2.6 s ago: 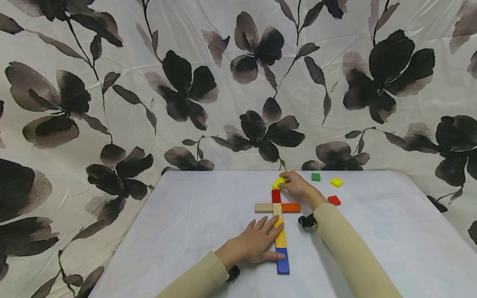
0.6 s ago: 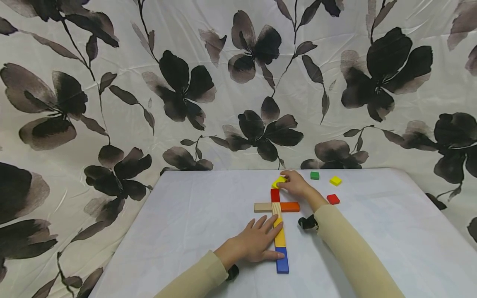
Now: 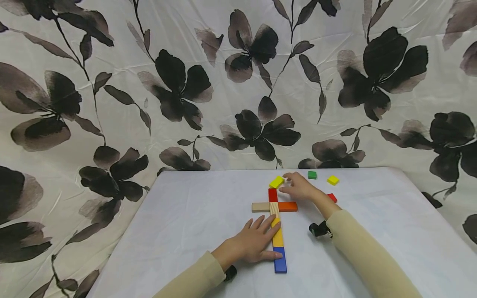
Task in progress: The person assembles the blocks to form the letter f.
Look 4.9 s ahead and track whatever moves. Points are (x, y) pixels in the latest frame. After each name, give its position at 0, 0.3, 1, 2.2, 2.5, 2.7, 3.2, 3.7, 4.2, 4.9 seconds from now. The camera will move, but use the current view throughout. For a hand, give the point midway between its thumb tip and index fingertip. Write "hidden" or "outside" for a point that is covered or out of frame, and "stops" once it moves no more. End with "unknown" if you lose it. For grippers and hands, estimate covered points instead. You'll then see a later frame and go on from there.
red square block: (332, 197) (332, 197) (332, 197) (332, 197) (332, 197) (331, 198) (331, 199) (323, 196) (313, 193) (300, 186)
right hand: (274, 182) (277, 184) (294, 189) (323, 199) (322, 199) (321, 199) (321, 199) (312, 197) (303, 193) (291, 186)

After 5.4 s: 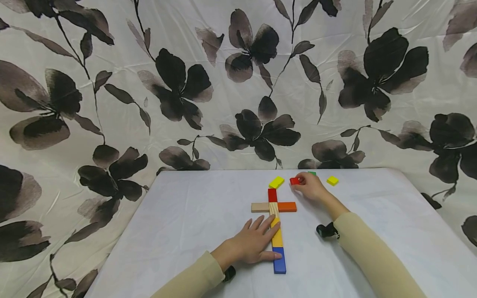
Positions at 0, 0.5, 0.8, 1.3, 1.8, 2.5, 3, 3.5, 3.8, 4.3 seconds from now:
red square block: (295, 181) (293, 178) (291, 177) (290, 176) stops

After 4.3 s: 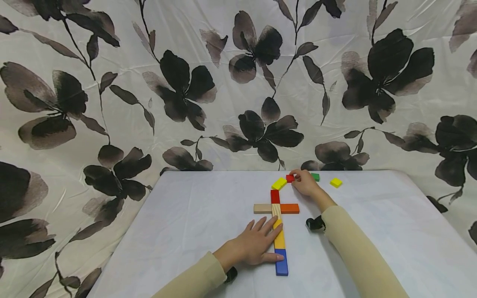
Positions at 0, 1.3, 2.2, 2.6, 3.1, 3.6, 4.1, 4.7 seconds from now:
green square block: (316, 177) (316, 177) (316, 177) (314, 177) (310, 180) (303, 180) (300, 179) (299, 179)
right hand: (283, 178) (299, 182) (307, 176) (306, 177) (302, 180) (295, 180) (292, 180) (291, 180)

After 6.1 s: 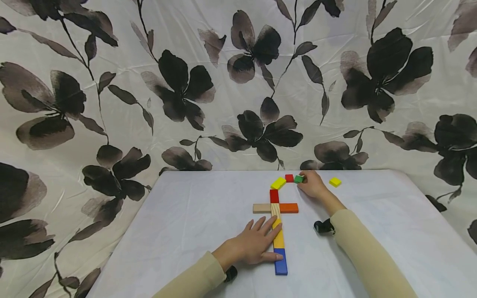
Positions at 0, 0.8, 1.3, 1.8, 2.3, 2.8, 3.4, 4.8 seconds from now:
yellow square block: (335, 181) (335, 181) (335, 181) (335, 181) (335, 181) (335, 182) (335, 181) (324, 185)
right hand: (291, 179) (301, 187) (314, 191) (329, 189) (331, 182) (330, 181) (329, 182) (318, 186)

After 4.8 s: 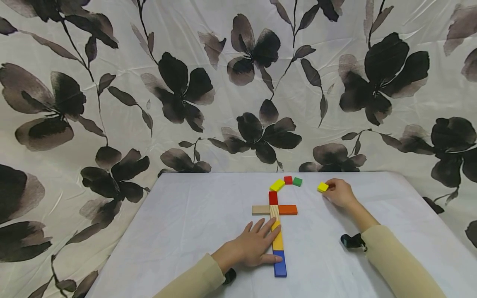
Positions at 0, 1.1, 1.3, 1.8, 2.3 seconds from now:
yellow square block: (323, 187) (307, 187) (306, 186) (306, 185) hidden
right hand: (316, 188) (300, 187) stops

